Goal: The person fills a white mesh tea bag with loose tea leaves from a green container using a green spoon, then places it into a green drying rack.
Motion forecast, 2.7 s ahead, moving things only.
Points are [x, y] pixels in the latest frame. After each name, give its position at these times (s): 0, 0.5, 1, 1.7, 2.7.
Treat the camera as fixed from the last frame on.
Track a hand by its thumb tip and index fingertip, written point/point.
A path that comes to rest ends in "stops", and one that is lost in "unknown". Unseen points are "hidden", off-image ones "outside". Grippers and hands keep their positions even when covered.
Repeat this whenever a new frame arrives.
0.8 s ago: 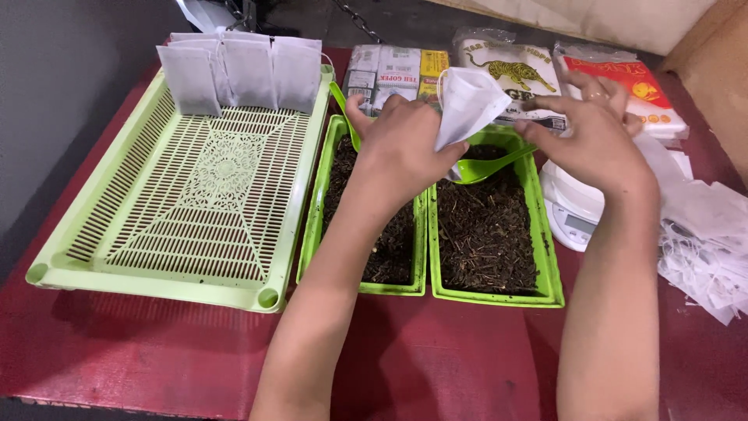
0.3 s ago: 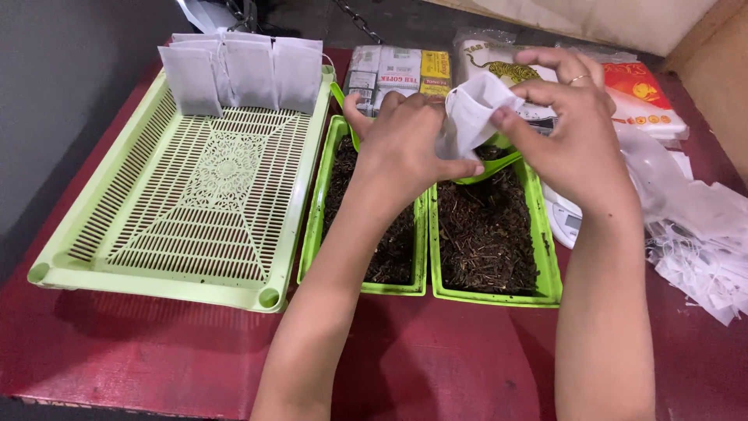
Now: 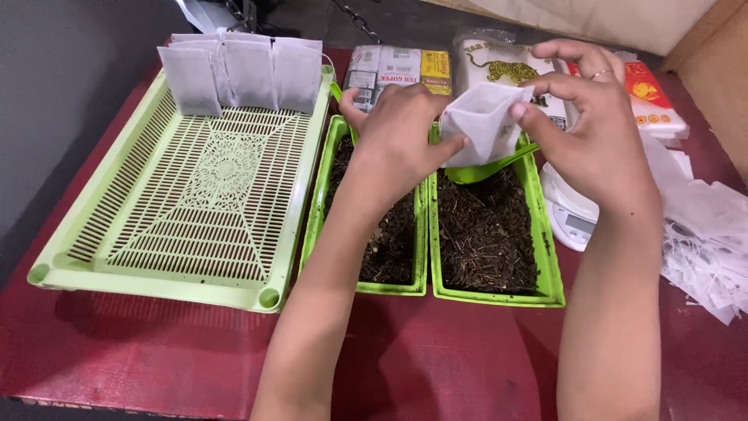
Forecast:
white mesh tea bag: [483, 124] [498, 109] [510, 75] [522, 83] [518, 85]
left hand: [465, 138]/[451, 135] [485, 163]/[445, 120] [486, 138]/[469, 123] [479, 140]/[447, 151] [471, 138]/[461, 139]
right hand: [513, 107]/[517, 98] [546, 84]/[545, 77] [496, 139]/[491, 121] [494, 141]/[498, 133] [491, 143]/[504, 138]

